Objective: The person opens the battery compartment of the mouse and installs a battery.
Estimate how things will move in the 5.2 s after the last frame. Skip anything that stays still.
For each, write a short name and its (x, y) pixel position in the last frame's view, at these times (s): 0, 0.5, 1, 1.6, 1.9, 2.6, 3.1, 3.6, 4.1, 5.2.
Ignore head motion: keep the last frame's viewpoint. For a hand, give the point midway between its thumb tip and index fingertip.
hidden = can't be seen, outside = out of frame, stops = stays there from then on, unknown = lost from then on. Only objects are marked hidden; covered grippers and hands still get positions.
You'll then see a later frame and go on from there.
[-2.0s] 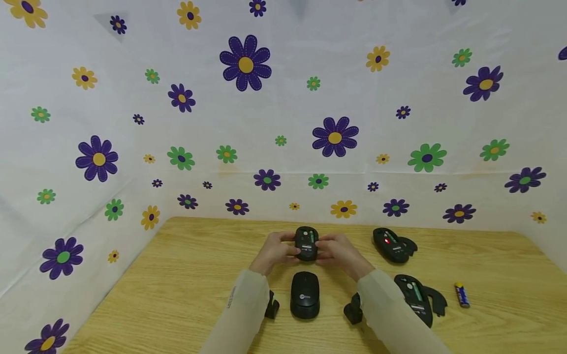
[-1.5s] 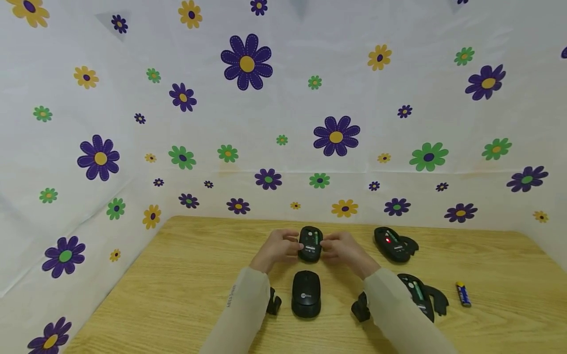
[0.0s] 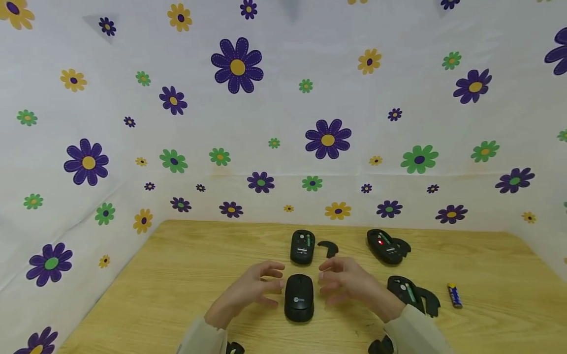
black mouse with white logo: (299, 298) (299, 298) (299, 298) (301, 289) (304, 287) (318, 286) (325, 287) (325, 278) (325, 287) (331, 310)
black battery cover: hidden hidden hidden hidden hidden hidden hidden hidden (331, 270) (338, 289)
left hand: (287, 273) (286, 276) (290, 280) (291, 279) (294, 278) (305, 275) (315, 276) (315, 277) (316, 273) (322, 294)
right hand: (319, 270) (313, 277) (309, 281) (309, 279) (312, 276) (325, 275) (332, 274) (333, 276) (335, 277) (332, 283)

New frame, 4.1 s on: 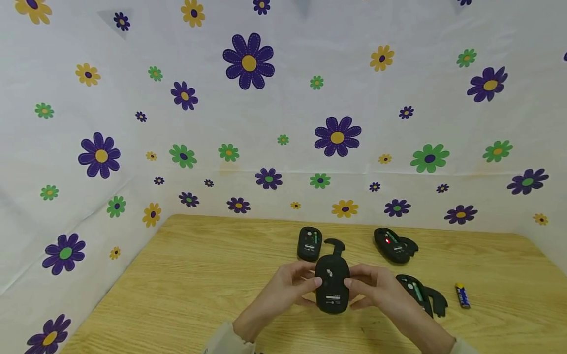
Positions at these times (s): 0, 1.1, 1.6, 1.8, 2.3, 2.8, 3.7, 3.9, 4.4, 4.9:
black mouse with white logo: (332, 284) (338, 307) (339, 311) (340, 312) (339, 312) (339, 311) (332, 318) (330, 318) (326, 314) (323, 310)
black battery cover: (338, 267) (345, 287) (346, 290) (347, 290) (346, 291) (346, 286) (347, 262) (349, 263) (350, 269) (348, 282)
left hand: (323, 270) (329, 291) (331, 295) (331, 296) (332, 298) (335, 296) (327, 301) (325, 301) (321, 297) (319, 294)
right hand: (342, 275) (339, 280) (339, 284) (339, 286) (338, 287) (337, 284) (345, 259) (347, 260) (349, 266) (348, 278)

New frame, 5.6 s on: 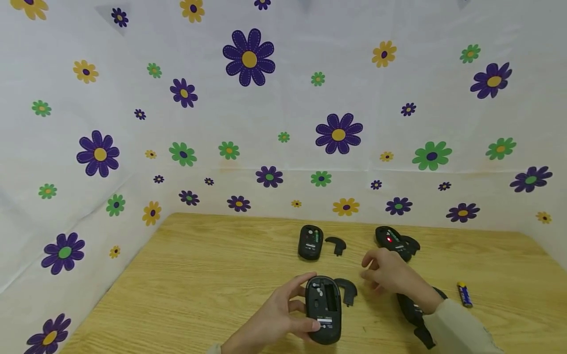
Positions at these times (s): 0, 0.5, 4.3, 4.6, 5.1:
blue and yellow battery: (464, 295) (464, 295) (462, 285) (456, 279) (442, 277)
right hand: (361, 270) (379, 260) (453, 276) (448, 268) (435, 263)

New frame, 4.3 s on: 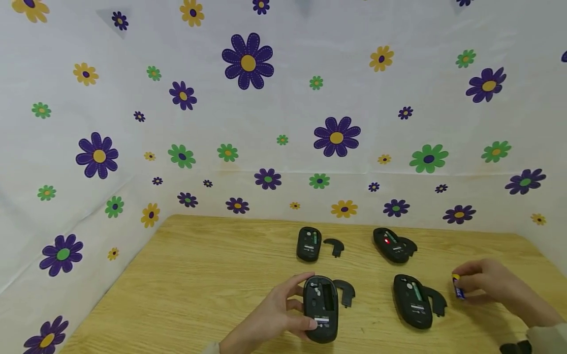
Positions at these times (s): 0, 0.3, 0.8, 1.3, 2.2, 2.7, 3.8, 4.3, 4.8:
black mouse with white logo: (321, 309) (322, 306) (327, 304) (328, 301) (337, 307) (342, 308) (344, 304) stops
blue and yellow battery: (458, 286) (452, 281) (438, 278) (419, 276) (387, 278) (366, 281) (352, 291) stops
left hand: (316, 291) (317, 290) (320, 287) (323, 285) (332, 290) (336, 290) stops
right hand: (450, 277) (445, 270) (432, 264) (413, 263) (382, 265) (360, 267) (352, 264) (343, 276) (340, 274)

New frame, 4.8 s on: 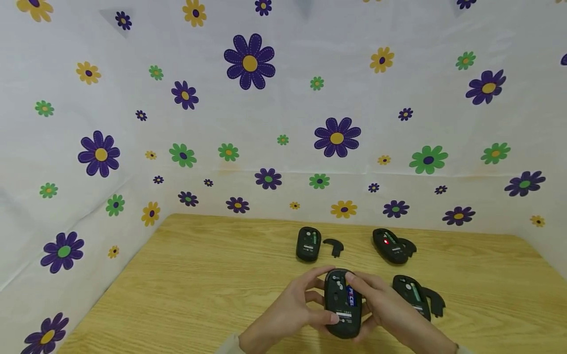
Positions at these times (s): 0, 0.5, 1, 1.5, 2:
black mouse with white logo: (343, 303) (340, 304) (335, 301) (323, 293) (311, 292)
blue and yellow battery: (351, 293) (349, 294) (342, 293) (329, 283) (318, 283)
left hand: (337, 287) (335, 288) (328, 285) (316, 279) (306, 282)
right hand: (340, 274) (338, 277) (331, 279) (324, 273) (322, 284)

